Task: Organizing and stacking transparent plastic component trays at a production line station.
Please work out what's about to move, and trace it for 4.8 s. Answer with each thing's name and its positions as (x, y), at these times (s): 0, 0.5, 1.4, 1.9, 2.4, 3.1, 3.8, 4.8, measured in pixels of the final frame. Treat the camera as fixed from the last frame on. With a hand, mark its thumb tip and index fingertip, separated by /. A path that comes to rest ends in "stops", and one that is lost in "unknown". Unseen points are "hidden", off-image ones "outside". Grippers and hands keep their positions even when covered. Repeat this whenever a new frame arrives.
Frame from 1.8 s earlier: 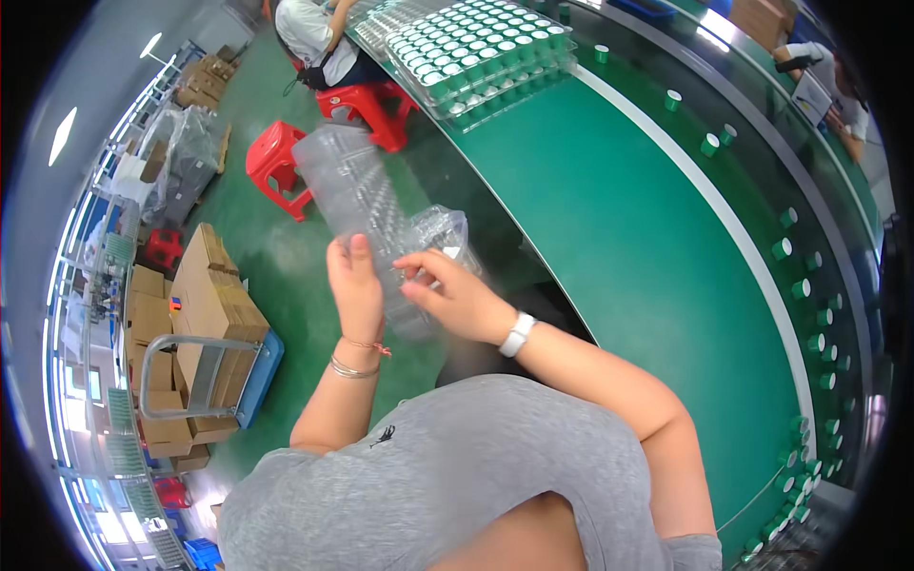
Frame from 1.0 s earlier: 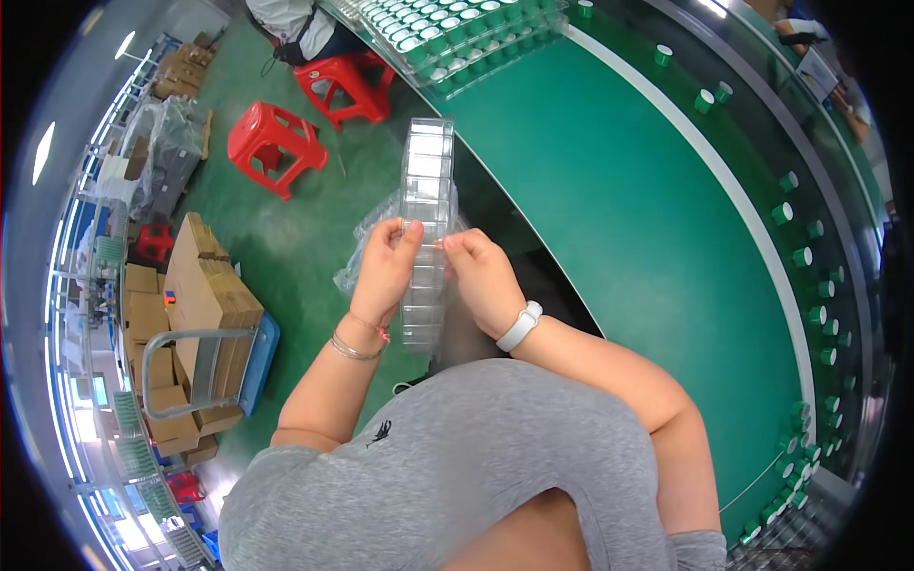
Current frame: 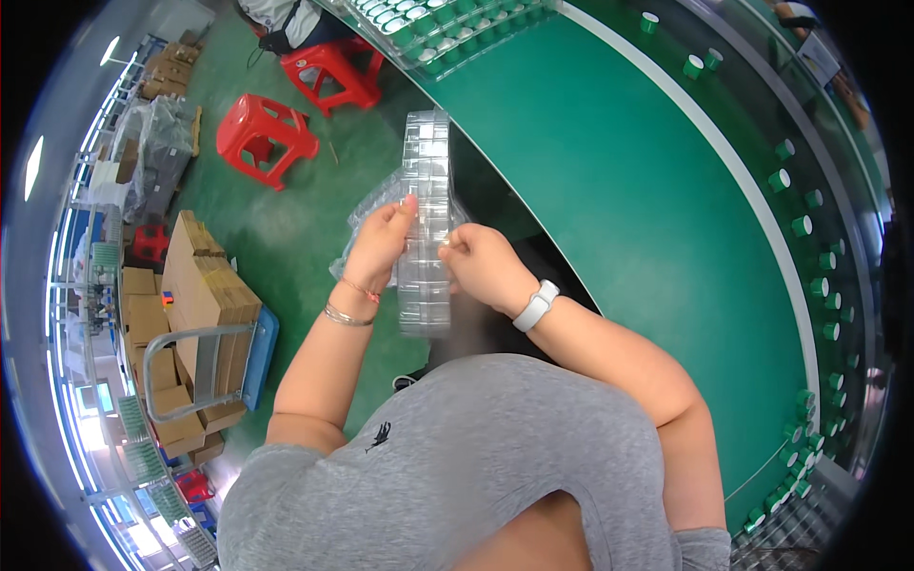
clear plastic tray stack: (426, 221) (397, 234) (400, 244) (382, 292) (395, 282) (275, 298) (651, 291) (725, 348)
clear plastic tray: hidden (440, 213) hidden hidden hidden (428, 266) hidden (445, 296)
left hand: (410, 195)/(421, 216) (362, 192)/(384, 211) (378, 352)/(369, 298) (345, 285)/(353, 278) (368, 259)/(371, 255) (227, 264)/(235, 262) (489, 486)/(527, 508) (466, 306)/(458, 258)
right hand: (439, 250)/(445, 259) (453, 247)/(456, 254) (416, 204)/(412, 213) (376, 322)/(377, 294) (394, 302)/(394, 279) (434, 261)/(425, 244) (516, 324)/(494, 304) (450, 275)/(456, 255)

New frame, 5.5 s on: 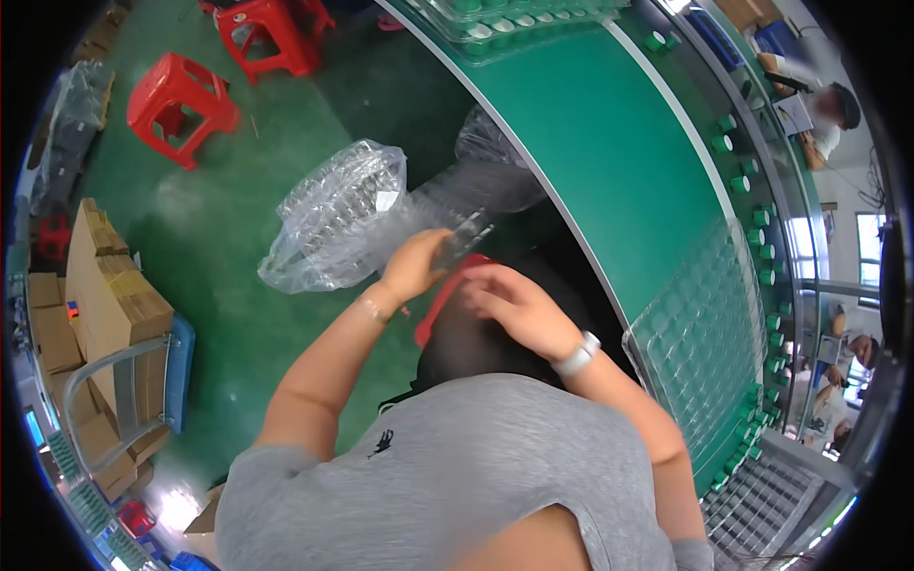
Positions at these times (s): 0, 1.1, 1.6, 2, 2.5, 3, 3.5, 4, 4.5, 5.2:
clear plastic tray: (464, 207) (487, 161) stops
plastic bag of clear trays: (338, 217) (350, 211) (349, 225) (353, 236) (336, 224) (325, 245) (343, 244) (372, 239) (373, 232) (359, 241)
left hand: (442, 270)/(446, 234) (372, 231)/(371, 233) (380, 266)/(394, 282) (359, 277)/(359, 277) (343, 266)/(346, 266) (335, 285)/(337, 285) (321, 288)/(325, 288) (371, 302)/(376, 308) (369, 298)/(370, 299) (339, 306)/(343, 302)
right hand: (477, 296)/(465, 276) (519, 294)/(511, 278) (517, 288)/(510, 275) (516, 292)/(509, 280) (519, 290)/(512, 279) (527, 288)/(519, 279) (520, 284)/(513, 277) (524, 288)/(518, 280) (523, 285)/(515, 277) (520, 295)/(514, 283)

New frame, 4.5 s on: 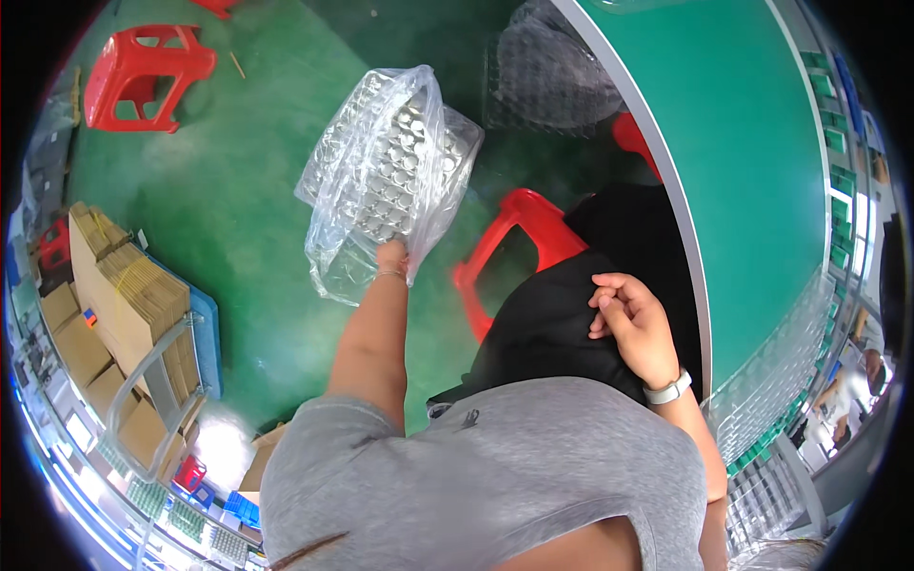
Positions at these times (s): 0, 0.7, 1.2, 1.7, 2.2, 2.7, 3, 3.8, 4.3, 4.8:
plastic bag of clear trays: (388, 171) (372, 190) (383, 192) (376, 202) (377, 186) (360, 181) (362, 185) (378, 186) (372, 175) (365, 180)
left hand: (393, 242)/(394, 243) (360, 265)/(364, 258) (366, 263)/(365, 264) (392, 260)/(387, 257) (374, 261)/(369, 257) (344, 254)/(339, 246) (344, 252)/(336, 252) (377, 257)/(377, 255) (360, 243)/(361, 242) (341, 243)/(344, 242)

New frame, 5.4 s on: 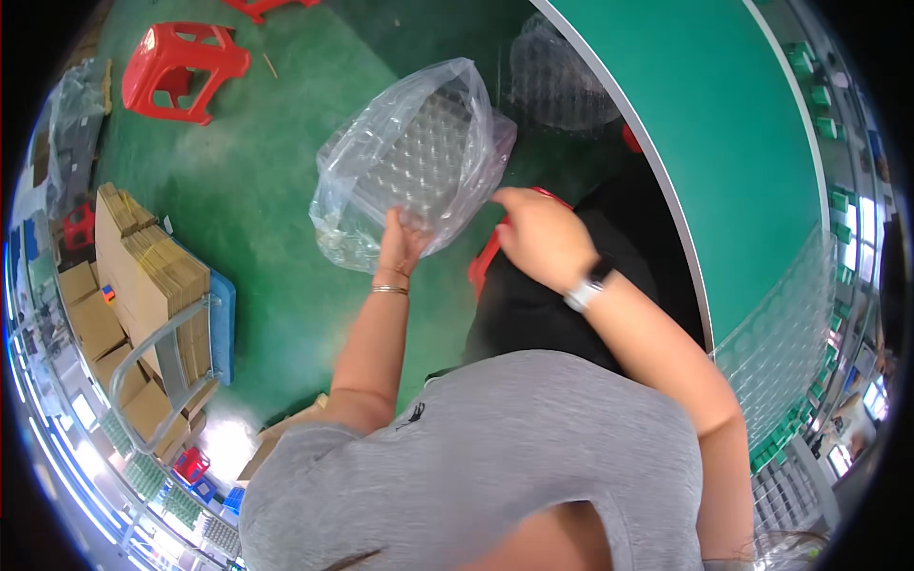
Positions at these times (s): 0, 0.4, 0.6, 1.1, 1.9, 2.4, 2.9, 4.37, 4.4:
plastic bag of clear trays: (414, 164) (422, 156) (420, 152) (421, 149) (424, 149) (430, 147) (425, 147) (429, 197) (438, 196)
clear plastic tray stack: hidden hidden hidden hidden (416, 145) (421, 145) (421, 136) (383, 139) (393, 135)
left hand: (400, 206)/(415, 209) (421, 214)/(441, 213) (431, 209)/(446, 203) (386, 209)/(370, 203) (338, 178)/(344, 173) (358, 182)/(365, 175) (359, 173)/(361, 170) (386, 214)/(379, 223) (402, 210)/(385, 224)
right hand: (509, 230)/(502, 202) (462, 212)/(453, 187) (461, 191)/(448, 171) (469, 196)/(456, 185) (488, 186)/(470, 167) (478, 199)/(462, 166) (471, 201)/(472, 174) (392, 125)/(409, 113) (400, 124)/(417, 111)

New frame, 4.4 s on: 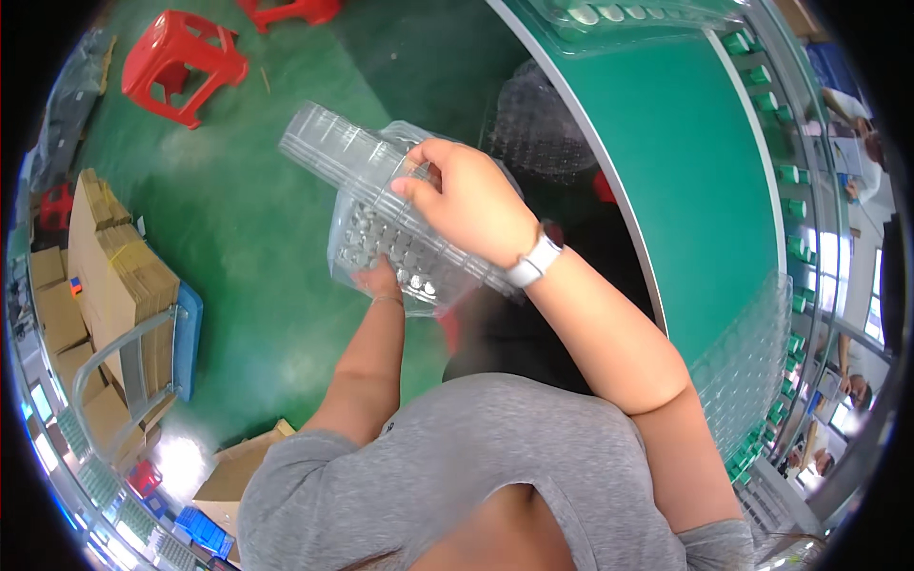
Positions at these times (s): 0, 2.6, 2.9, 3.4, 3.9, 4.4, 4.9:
plastic bag of clear trays: (411, 238) (374, 213) (374, 217) (359, 324) stops
clear plastic tray stack: (397, 190) (815, 304) (827, 327) (786, 347) (753, 355) outside (354, 367)
left hand: (376, 250)/(357, 262) (239, 258)/(244, 248) (255, 234)/(248, 235) (612, 176)/(659, 208) (659, 190)/(678, 206) unknown
right hand: (405, 181)/(420, 168) (857, 440)/(866, 411) unknown

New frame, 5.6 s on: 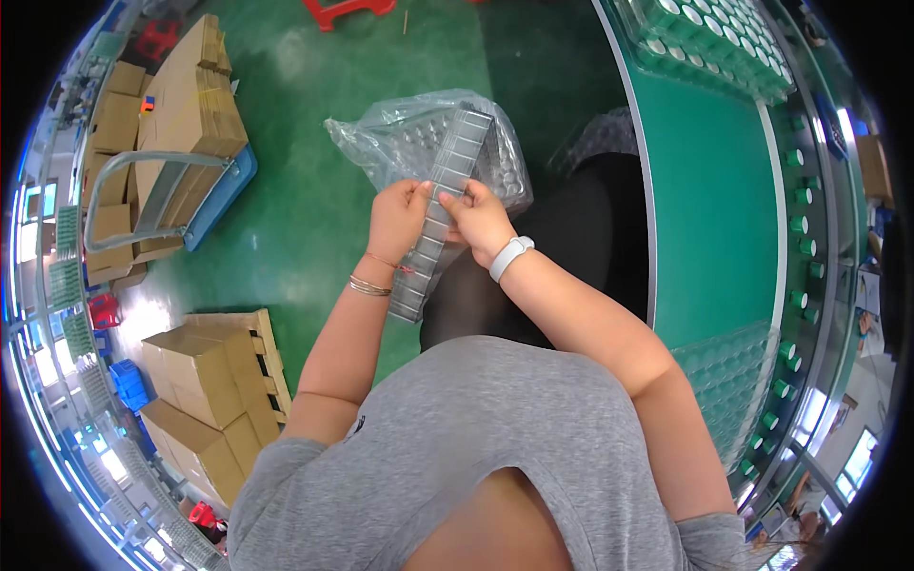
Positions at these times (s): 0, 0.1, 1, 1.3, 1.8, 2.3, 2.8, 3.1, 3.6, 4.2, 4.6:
clear plastic tray stack: (440, 214) (440, 212) (340, 187) (364, 216) (398, 206) (436, 193) (461, 188) (448, 193) (341, 198) (312, 267) (336, 248)
clear plastic tray: hidden hidden (471, 185) (400, 83) (755, 165) (849, 456) (734, 414) (738, 377) (499, 207) (466, 124) (580, 80)
left hand: (428, 184)/(426, 192) (428, 181)/(425, 193) (306, 172)/(304, 179) (335, 193)/(337, 203) (372, 182)/(372, 192) (412, 165)/(411, 176) (442, 157)/(433, 167) (424, 159)/(423, 168) (321, 188)/(326, 193) (277, 256)/(285, 260) (291, 244)/(300, 252)
right hand: (440, 196)/(444, 187) (440, 193)/(444, 184) (468, 165)/(462, 149) (485, 182)/(468, 124) unknown

